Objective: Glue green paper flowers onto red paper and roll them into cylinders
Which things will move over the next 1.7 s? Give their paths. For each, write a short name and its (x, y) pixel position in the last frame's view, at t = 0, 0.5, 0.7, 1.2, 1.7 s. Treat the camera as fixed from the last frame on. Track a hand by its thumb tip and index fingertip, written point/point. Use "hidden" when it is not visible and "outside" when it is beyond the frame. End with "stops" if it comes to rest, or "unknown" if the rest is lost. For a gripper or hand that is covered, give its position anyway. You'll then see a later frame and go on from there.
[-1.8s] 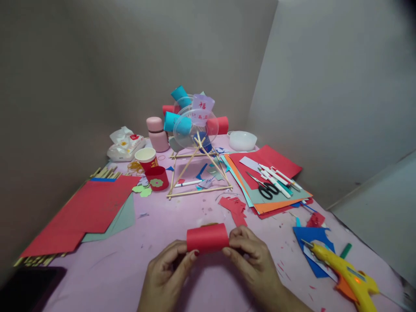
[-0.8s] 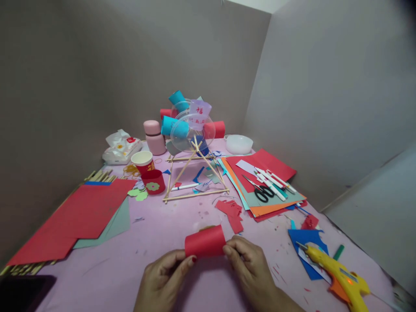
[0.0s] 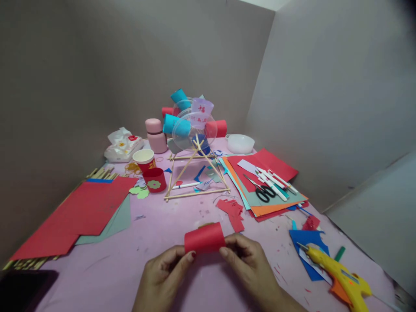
red paper strip with green flower: (205, 239) (210, 239) (200, 255) (207, 261) (211, 258)
left hand: (195, 255)/(198, 260) (178, 242)/(186, 234) (198, 251)/(203, 246) (199, 259)/(201, 255) (201, 265)/(204, 261)
right hand: (221, 248)/(220, 255) (232, 256)/(219, 257) (230, 267)/(211, 265) (214, 252)/(218, 262) (216, 250)/(217, 255)

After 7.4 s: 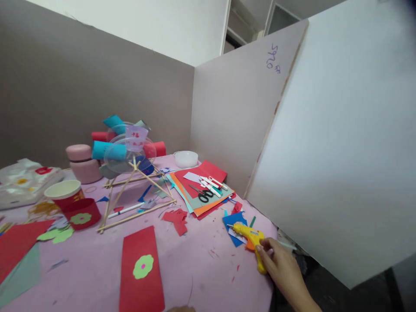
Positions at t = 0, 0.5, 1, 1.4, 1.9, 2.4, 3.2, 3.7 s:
red paper strip with green flower: (141, 270) (141, 270) (141, 270) (141, 270) (141, 270) (149, 283) (147, 284) (146, 279)
yellow hot glue gun: (252, 237) (254, 237) (255, 236) (255, 235) (272, 232) (241, 239) (180, 235) (182, 237)
right hand: (257, 245)/(257, 248) (256, 246)/(258, 252) (260, 244)/(259, 246) (259, 245)/(258, 246) (272, 247)/(272, 246) (239, 257)/(232, 247) (172, 243)/(169, 251) (175, 243)/(171, 253)

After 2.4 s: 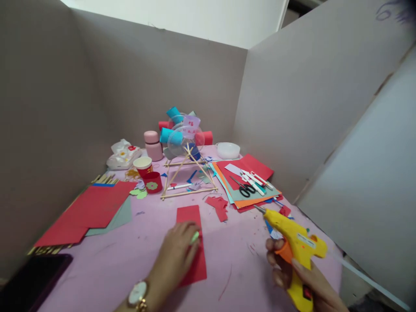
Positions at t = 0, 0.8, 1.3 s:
yellow hot glue gun: (296, 241) (224, 216) (226, 218)
left hand: (200, 242)/(205, 234) (190, 250)/(188, 224) (179, 215)/(178, 204)
right hand: (293, 260)/(282, 246) (218, 221)/(213, 226) (220, 221)/(215, 229)

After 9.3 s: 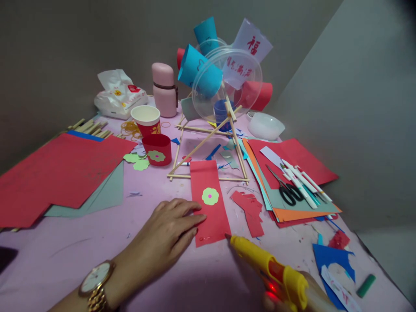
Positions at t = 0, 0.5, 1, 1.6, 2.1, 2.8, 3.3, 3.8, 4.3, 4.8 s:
red paper strip with green flower: (209, 202) (209, 201) (209, 201) (209, 195) (208, 197) (208, 203) (214, 210) (234, 284) (217, 260) (201, 264)
yellow hot glue gun: hidden hidden (299, 248) outside outside outside stops
left hand: (195, 228)/(208, 221) (194, 228)/(208, 221) (195, 227)/(208, 219) (196, 225)/(204, 210) (196, 223)/(205, 211) (184, 209)/(192, 193) (184, 214)/(190, 195) outside (208, 272)/(205, 252) (188, 250)/(185, 245)

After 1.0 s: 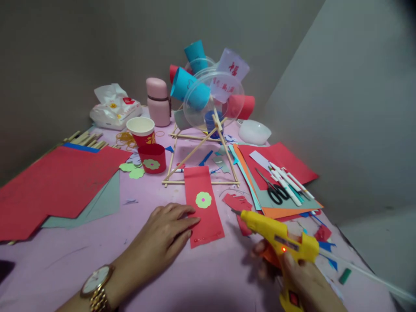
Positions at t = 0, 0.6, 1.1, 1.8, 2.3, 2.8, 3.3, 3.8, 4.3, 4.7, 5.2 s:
red paper strip with green flower: (203, 205) (202, 200) (202, 201) (201, 207) (207, 213) (224, 274) (209, 255) (195, 261) (195, 257) (203, 253) (205, 252)
yellow hot glue gun: (281, 241) (380, 311) (368, 310) (358, 305) stops
left hand: (190, 230)/(203, 222) (191, 229)/(199, 214) (191, 227)/(200, 214) (180, 213)/(187, 198) (180, 217)/(184, 200) outside/(233, 306) (199, 262)/(198, 248) (183, 246)/(180, 244) (183, 246)/(173, 251) (189, 251)/(184, 254) (193, 255)/(188, 264)
right hand: (280, 249)/(259, 251) (385, 311)/(363, 311) outside (230, 209)/(226, 203) (216, 190)/(224, 205) (236, 230)/(235, 201) (239, 257)/(236, 255) (218, 296)/(208, 282) (225, 287)/(214, 292) (220, 282)/(230, 292) (217, 284)/(234, 291)

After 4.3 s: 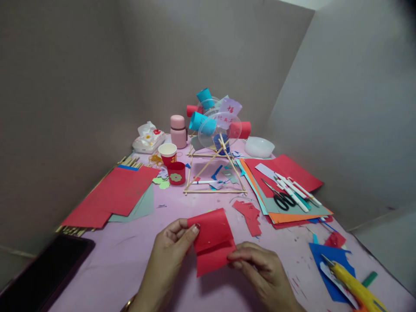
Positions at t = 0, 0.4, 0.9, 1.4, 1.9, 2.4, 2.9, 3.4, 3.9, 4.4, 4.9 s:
red paper strip with green flower: (212, 239) (218, 238) (219, 238) (219, 236) (216, 236) (219, 237) (219, 238) (223, 234) stops
left hand: (203, 226)/(196, 232) (207, 230)/(204, 235) (211, 235)/(207, 243) (213, 234)/(209, 241) (210, 232)/(207, 238) (211, 234)/(210, 240) (213, 233)/(212, 236) (209, 233)/(214, 228) (208, 231)/(214, 224) (208, 231)/(211, 225) (208, 231)/(211, 225)
right hand: (235, 262)/(227, 263) (231, 257)/(240, 269) (229, 258)/(243, 268) (230, 254)/(243, 262) (236, 252)/(241, 263) (236, 253)/(243, 260) (236, 254)/(244, 263) (239, 250)/(246, 257) (239, 251)/(246, 258) (238, 245)/(248, 243) (239, 247)/(242, 234)

